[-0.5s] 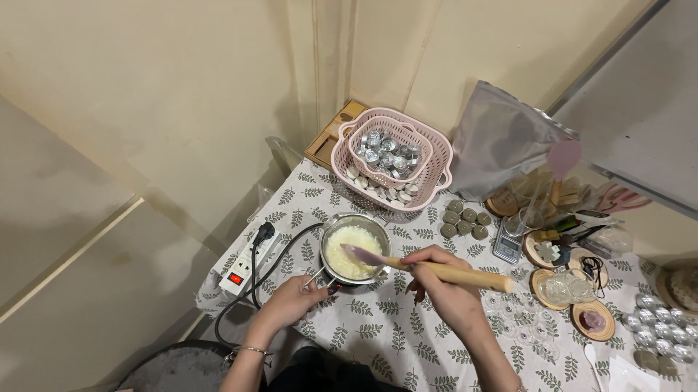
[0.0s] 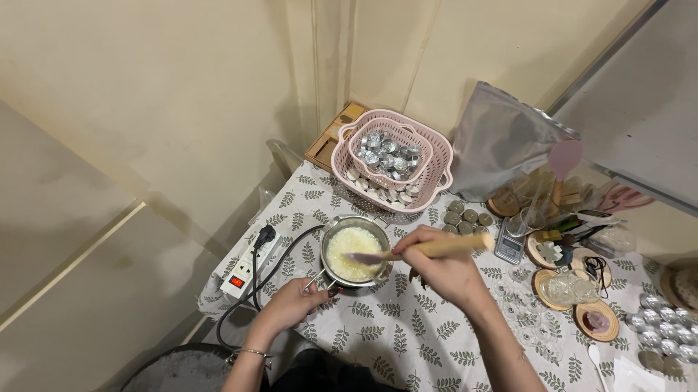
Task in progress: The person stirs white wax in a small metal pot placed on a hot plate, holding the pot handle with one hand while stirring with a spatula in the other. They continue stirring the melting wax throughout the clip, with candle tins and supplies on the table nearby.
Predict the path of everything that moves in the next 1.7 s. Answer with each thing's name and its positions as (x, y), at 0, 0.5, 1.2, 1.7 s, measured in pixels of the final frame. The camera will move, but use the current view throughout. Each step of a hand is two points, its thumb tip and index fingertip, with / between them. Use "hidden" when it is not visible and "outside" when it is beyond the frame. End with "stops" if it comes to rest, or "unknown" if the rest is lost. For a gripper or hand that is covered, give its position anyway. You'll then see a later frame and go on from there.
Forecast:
pink silicone spatula with wooden handle: (417, 250) (403, 231) (393, 231) (407, 235)
right hand: (406, 250)/(394, 251) (393, 228)/(386, 234) (384, 232)/(378, 238) (400, 231)/(390, 237)

